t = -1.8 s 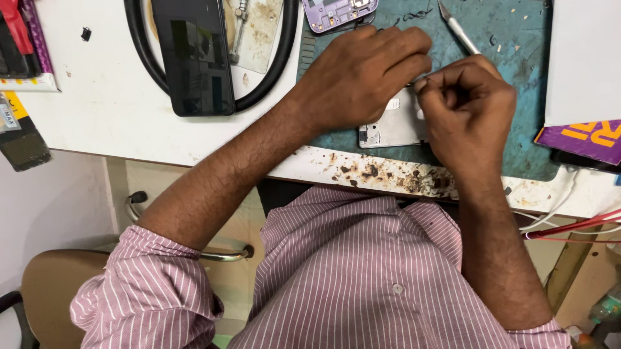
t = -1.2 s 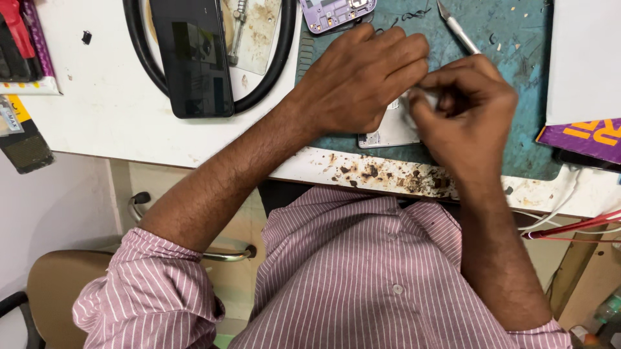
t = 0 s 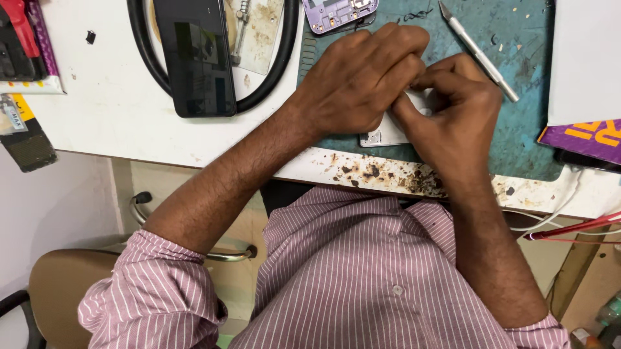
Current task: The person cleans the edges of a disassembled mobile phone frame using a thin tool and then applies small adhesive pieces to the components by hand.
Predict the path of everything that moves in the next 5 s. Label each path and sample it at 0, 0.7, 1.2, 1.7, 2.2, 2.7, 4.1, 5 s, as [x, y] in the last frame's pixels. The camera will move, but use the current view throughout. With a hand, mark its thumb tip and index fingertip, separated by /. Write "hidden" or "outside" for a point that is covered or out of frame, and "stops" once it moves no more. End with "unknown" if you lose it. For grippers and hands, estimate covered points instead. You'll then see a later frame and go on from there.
left hand: [400, 73]/[400, 72] [390, 78]/[386, 77] [391, 71]/[394, 72] [387, 88]/[391, 84] [404, 78]/[399, 67] [390, 86]/[383, 82] [390, 87]/[382, 73] [378, 92]/[373, 88]
right hand: [402, 92]/[414, 85] [427, 75]/[427, 78] [405, 88]/[415, 86] [420, 81]/[420, 89] [396, 85]/[406, 80] [419, 80]/[419, 84] [390, 93]/[402, 87] [399, 85]/[401, 91]

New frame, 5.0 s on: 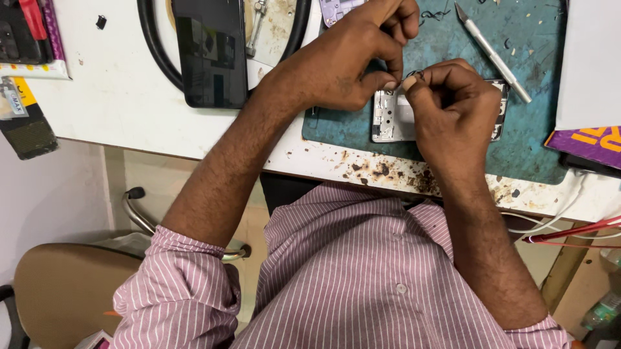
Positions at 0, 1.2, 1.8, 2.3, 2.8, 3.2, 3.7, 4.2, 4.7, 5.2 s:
silver phone frame: [439, 111] [439, 111] [439, 111] [421, 105] [431, 103] [433, 106] [432, 107] [432, 107] [432, 104] [418, 109]
silver craft knife: [492, 53] [492, 53] [486, 50] [483, 48] [465, 123] [433, 138] [436, 144] [435, 143] [435, 143] [430, 142]
left hand: [391, 86]/[386, 83] [359, 75]/[374, 49] [373, 81]/[380, 58] [421, 140]/[411, 78] [415, 147]/[415, 46] [414, 146]/[414, 62] [412, 146]/[421, 68] [410, 146]/[420, 68] [420, 94]/[424, 63] [418, 63]/[422, 63]
right hand: [412, 80]/[413, 87] [403, 85]/[405, 90] [499, 35]/[497, 27] [482, 43]/[489, 16] [461, 116]/[477, 82] [432, 130]/[440, 104] [434, 128]/[443, 107] [434, 128]/[443, 107] [434, 128]/[443, 107] [429, 126]/[437, 106]

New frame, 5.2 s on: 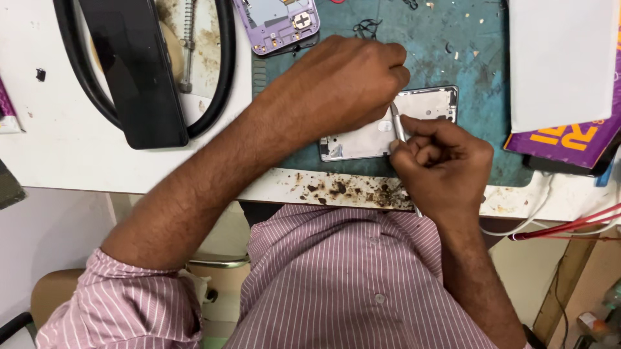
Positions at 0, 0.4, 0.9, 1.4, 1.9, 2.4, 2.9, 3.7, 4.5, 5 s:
left hand: [378, 81]/[383, 80] [388, 83]/[393, 78] [382, 90]/[392, 76] [384, 90]/[388, 82] [383, 87]/[385, 78] [397, 97]/[395, 72] [393, 89]/[384, 83] [388, 98]/[387, 83] stops

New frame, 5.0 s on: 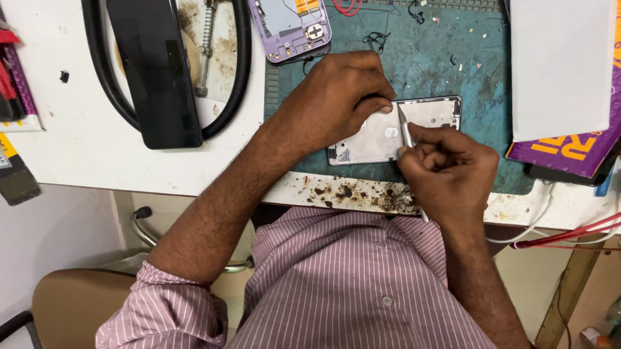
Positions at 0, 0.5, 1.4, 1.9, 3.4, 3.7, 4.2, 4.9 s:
silver craft knife: [411, 161] [411, 162] [409, 158] [408, 159] [407, 157] [446, 114] [429, 54] [429, 54]
left hand: [391, 109]/[388, 99] [390, 110]/[388, 99] [382, 108]/[398, 103] [382, 107]/[393, 106] [389, 93]/[381, 89] [384, 96]/[381, 89] [388, 92]/[381, 88] [387, 96]/[398, 75]
right hand: [407, 150]/[412, 131] [407, 150]/[412, 131] [404, 148]/[409, 130] [404, 151]/[410, 129] [403, 152]/[408, 132] [443, 117]/[445, 93] [405, 100]/[411, 82] [413, 91]/[423, 95]

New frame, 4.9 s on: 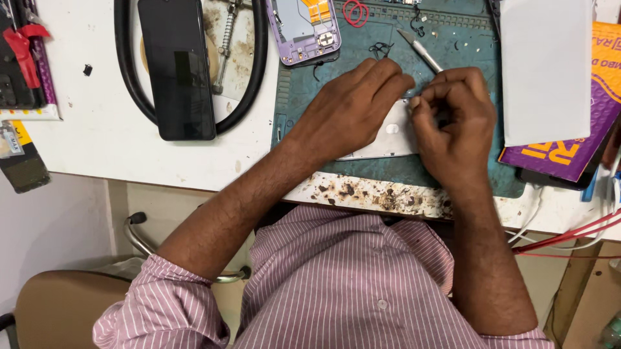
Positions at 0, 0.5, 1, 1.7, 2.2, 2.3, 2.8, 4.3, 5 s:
silver phone frame: [394, 128] [394, 127] [393, 130] [393, 130] [395, 122] [394, 122] [395, 123] [384, 119] [384, 120]
silver craft knife: [434, 65] [434, 65] [434, 65] [432, 69] [435, 122] [438, 124] [460, 139] [428, 142] [430, 142]
left hand: [393, 102]/[404, 83] [403, 99]/[406, 87] [393, 84]/[387, 85] [359, 79]/[366, 64] [396, 96]/[391, 91] [398, 102]/[390, 99] [375, 106]/[372, 79] [388, 113]/[385, 87] [384, 106]/[382, 90]
right hand: [416, 99]/[426, 103] [419, 98]/[425, 97] [438, 103]/[434, 92] [434, 63]/[435, 47] [416, 112]/[414, 97] [412, 120]/[414, 104] [453, 130]/[463, 111] [413, 130]/[421, 119] [414, 128]/[423, 123]

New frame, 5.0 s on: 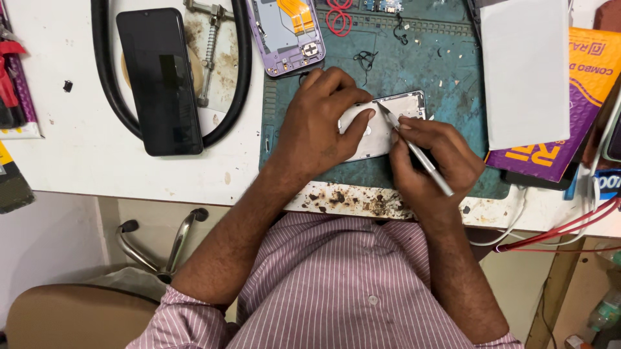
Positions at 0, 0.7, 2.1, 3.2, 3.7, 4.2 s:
silver craft knife: [415, 148] [453, 139] [403, 153] [402, 154] [401, 153] [418, 142]
left hand: [368, 115]/[365, 98] [372, 100]/[365, 95] [358, 110]/[358, 103] [358, 109]/[359, 102] [359, 109]/[359, 101] [370, 107]/[364, 99]
right hand: [399, 135]/[407, 130] [431, 123]/[439, 117] [385, 140]/[397, 134] [383, 139]/[396, 137] [382, 137]/[395, 135] [400, 131]/[408, 125]

